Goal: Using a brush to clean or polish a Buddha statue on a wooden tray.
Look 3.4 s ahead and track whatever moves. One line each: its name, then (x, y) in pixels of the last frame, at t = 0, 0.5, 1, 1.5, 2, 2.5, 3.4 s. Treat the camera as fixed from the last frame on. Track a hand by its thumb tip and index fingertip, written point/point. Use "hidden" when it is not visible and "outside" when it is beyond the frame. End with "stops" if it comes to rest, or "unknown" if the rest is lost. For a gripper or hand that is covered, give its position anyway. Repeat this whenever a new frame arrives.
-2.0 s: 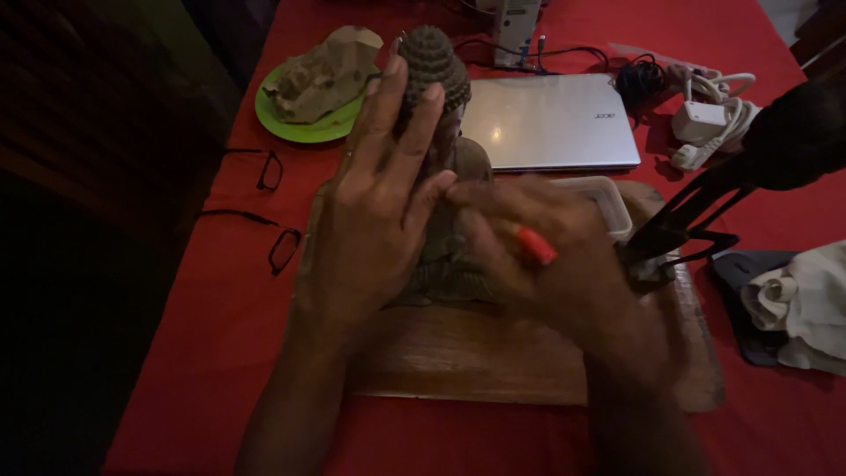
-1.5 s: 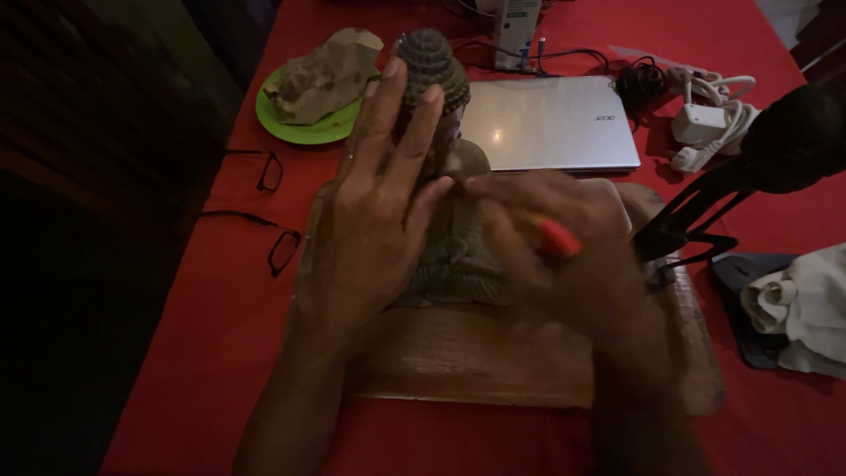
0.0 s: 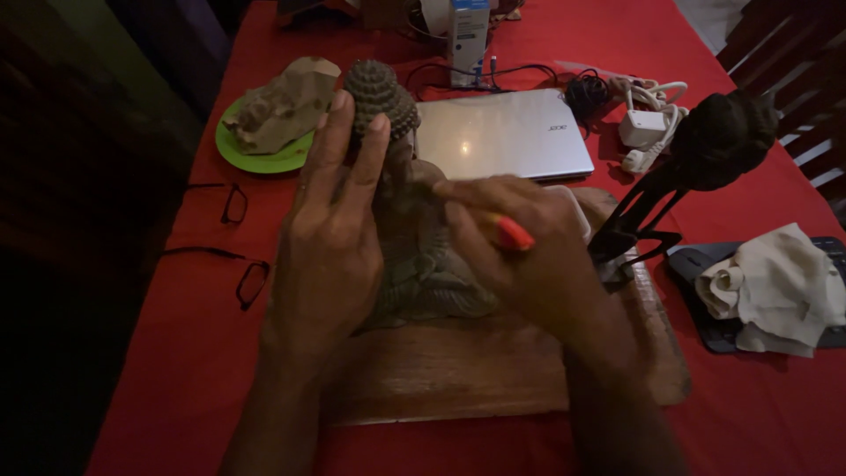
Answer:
seated Buddha statue: (403, 209) (401, 208) (399, 208) (395, 207) (385, 216) (389, 222) (406, 230)
paintbrush with red-tipped wooden handle: (473, 212) (478, 217) (508, 199) (505, 187) (471, 189) (501, 179) (546, 182)
left hand: (358, 196)/(380, 116) (357, 197)/(384, 116) (350, 195)/(381, 112) (349, 196)/(377, 110) (362, 171)/(368, 134) (387, 176)/(363, 135) (416, 177)/(376, 76)
right hand: (449, 221)/(437, 194) (458, 220)/(441, 193) (486, 199)/(468, 181) (503, 177)/(486, 148) (473, 178)/(455, 158) (493, 171)/(477, 157) (536, 167)/(520, 165)

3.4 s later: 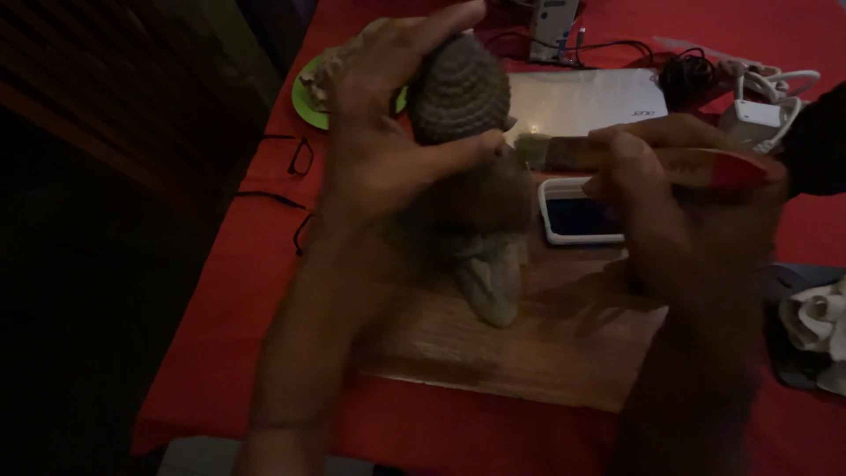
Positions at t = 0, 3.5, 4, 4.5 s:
seated Buddha statue: (473, 192) (413, 217) (415, 215) (417, 222)
left hand: (491, 140)/(471, 24) (339, 138)/(330, 145) (342, 141)/(331, 136) (355, 131)/(332, 121)

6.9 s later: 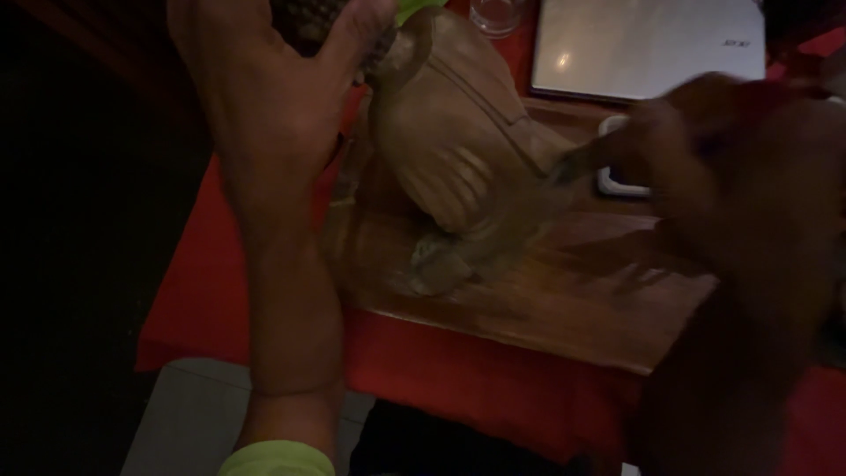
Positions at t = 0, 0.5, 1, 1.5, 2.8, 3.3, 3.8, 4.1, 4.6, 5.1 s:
seated Buddha statue: (456, 132) (456, 132) (453, 131) (454, 134) (460, 124) (469, 120) (473, 123) (458, 125) stops
paintbrush with red-tipped wooden handle: (648, 136) (644, 142) (650, 142) (658, 147) (650, 159) (682, 138) (654, 140) (539, 218) (595, 213) (554, 194)
left hand: (356, 26)/outside (371, 29)/(344, 14) (369, 15)/(341, 30) (352, 25)/(332, 49) (345, 18)/(322, 44) (370, 55)/(360, 68) (360, 84)/(357, 92) (375, 134)/(371, 139) (358, 190)/(356, 193) (352, 197)/(349, 200)
right hand: (656, 98)/(630, 122) (639, 115)/(628, 142) (627, 108)/(607, 97) (655, 125)/(614, 136) (588, 139)/(575, 145) (621, 149)/(622, 145) (539, 204)/(549, 185) (506, 240)/(513, 213) (509, 222)/(520, 198) (520, 202)/(538, 181)

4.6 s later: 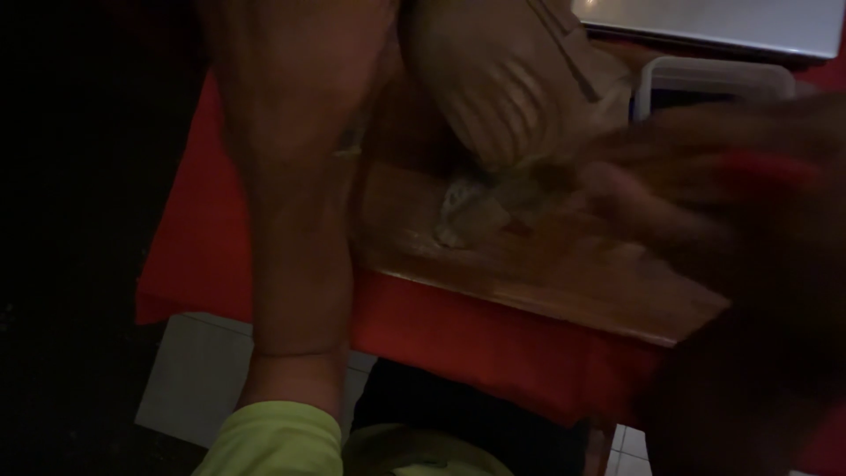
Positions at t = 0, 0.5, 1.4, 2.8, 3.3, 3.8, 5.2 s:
seated Buddha statue: (492, 69) (484, 68) (493, 68) (489, 79) hidden hidden (491, 49)
paintbrush with red-tipped wooden handle: (654, 175) (603, 149) (643, 121) (716, 35) (672, 140) (662, 57) outside
left hand: (366, 140)/(364, 143) (360, 147)/(355, 151) outside/(377, 11) outside unknown
right hand: (545, 182)/(559, 154) (562, 158)/(583, 133) (750, 151)/(730, 143) (602, 193)/(622, 97) (630, 179)/(620, 134) (651, 59)/(652, 18) outside

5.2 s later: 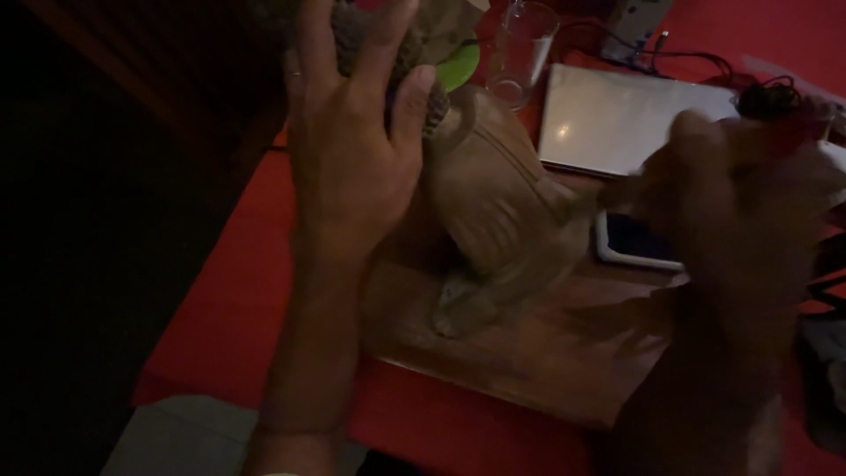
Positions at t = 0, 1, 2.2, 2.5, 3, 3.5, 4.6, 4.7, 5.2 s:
paintbrush with red-tipped wooden handle: (681, 165) (597, 155) (644, 205) (610, 227) (628, 199) (629, 156) (630, 129) (640, 92) (680, 135)
left hand: (423, 68)/(405, 2) (438, 94)/(428, 17) (445, 83)/(419, 35) (440, 78)/(414, 28) (439, 80)/(409, 33) (442, 89)/(429, 75) (422, 90)/(413, 57) (427, 90)/(417, 53) (440, 77)/(414, 19)
right hand: (675, 131)/(660, 151) (609, 141)/(601, 134) (648, 206)/(614, 216) (756, 183)/(703, 201) (657, 184)/(614, 209) (629, 159)/(607, 198) (630, 111)/(618, 130) (670, 94)/(616, 93) (648, 136)/(651, 136)

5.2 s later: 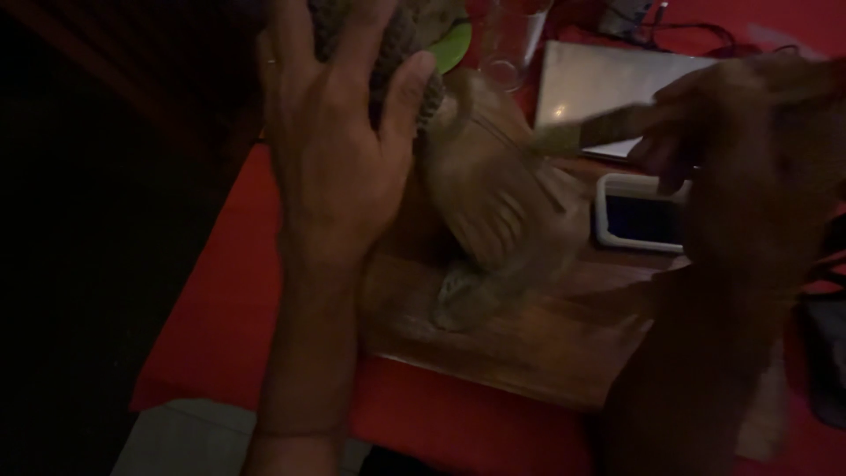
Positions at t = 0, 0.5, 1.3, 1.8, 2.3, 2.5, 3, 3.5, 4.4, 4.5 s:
seated Buddha statue: (478, 172) (492, 172) (491, 175) (496, 176) (491, 176) (485, 177) (486, 176) (484, 174) (486, 179) (491, 174)
paintbrush with red-tipped wooden handle: (687, 112) (683, 118) (700, 138) (690, 144) (672, 149) (665, 164) (671, 158) (644, 158) (648, 138) (664, 147)
left hand: (427, 54)/outside (420, 59)/outside (427, 56)/outside (421, 69)/outside (416, 56)/outside (412, 56)/outside (420, 55)/outside (421, 70)/outside (430, 56)/outside (418, 56)/outside
right hand: (653, 114)/(656, 114) (763, 62)/(697, 100) (724, 105)/(670, 130) (721, 109)/(652, 119) (701, 114)/(639, 126) (640, 153)/(621, 192) (645, 128)/(612, 163) (699, 136)/(613, 149) (700, 155)/(635, 138) (665, 105)/(625, 135)

